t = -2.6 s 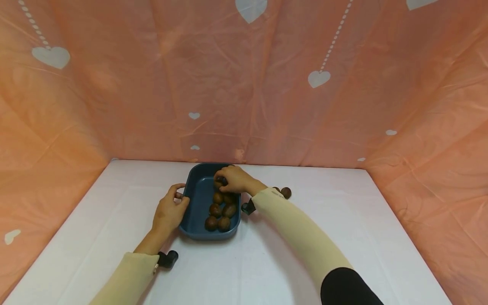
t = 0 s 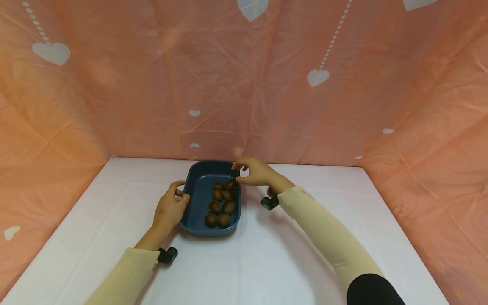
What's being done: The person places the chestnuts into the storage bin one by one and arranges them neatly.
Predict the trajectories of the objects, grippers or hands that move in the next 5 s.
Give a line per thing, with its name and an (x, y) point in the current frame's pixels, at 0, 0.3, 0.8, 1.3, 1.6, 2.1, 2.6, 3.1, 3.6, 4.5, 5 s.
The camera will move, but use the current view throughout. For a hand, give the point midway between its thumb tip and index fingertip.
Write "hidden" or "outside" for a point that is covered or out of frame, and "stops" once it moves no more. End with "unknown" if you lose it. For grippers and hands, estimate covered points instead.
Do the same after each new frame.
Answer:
brown chestnut: hidden hidden (284, 191) (284, 191) (284, 191) (284, 190) (284, 190) (284, 191) (286, 186) (269, 180) (249, 186)
right hand: (231, 174) (242, 173) (261, 176) (277, 182) (280, 187) (281, 191) (282, 191) (280, 192) (281, 186) (264, 181) (244, 188)

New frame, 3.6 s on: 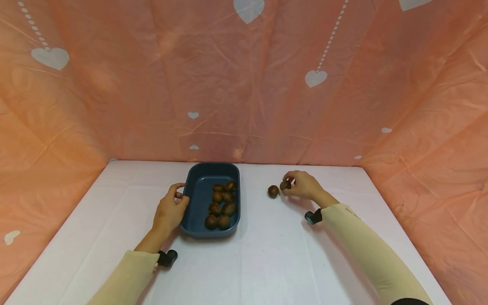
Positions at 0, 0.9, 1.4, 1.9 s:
brown chestnut: (285, 186) (268, 181) (248, 187) (228, 196)
right hand: (281, 187) (263, 182) (244, 189) (224, 198)

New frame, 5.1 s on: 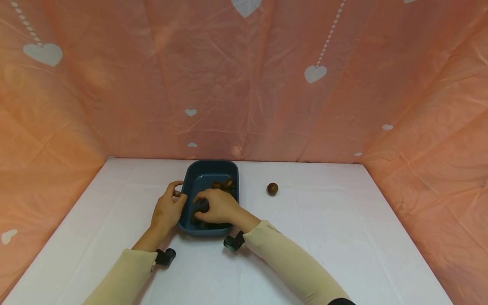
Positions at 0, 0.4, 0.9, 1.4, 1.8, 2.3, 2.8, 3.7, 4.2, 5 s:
brown chestnut: (272, 189) (272, 189) (272, 189) (272, 189) (272, 189) (272, 189) (272, 188) (267, 184) (252, 182) (223, 191)
right hand: (191, 210) (200, 204) (220, 193) (242, 187) (256, 184) (266, 186) (267, 189) (261, 185) (246, 183) (216, 192)

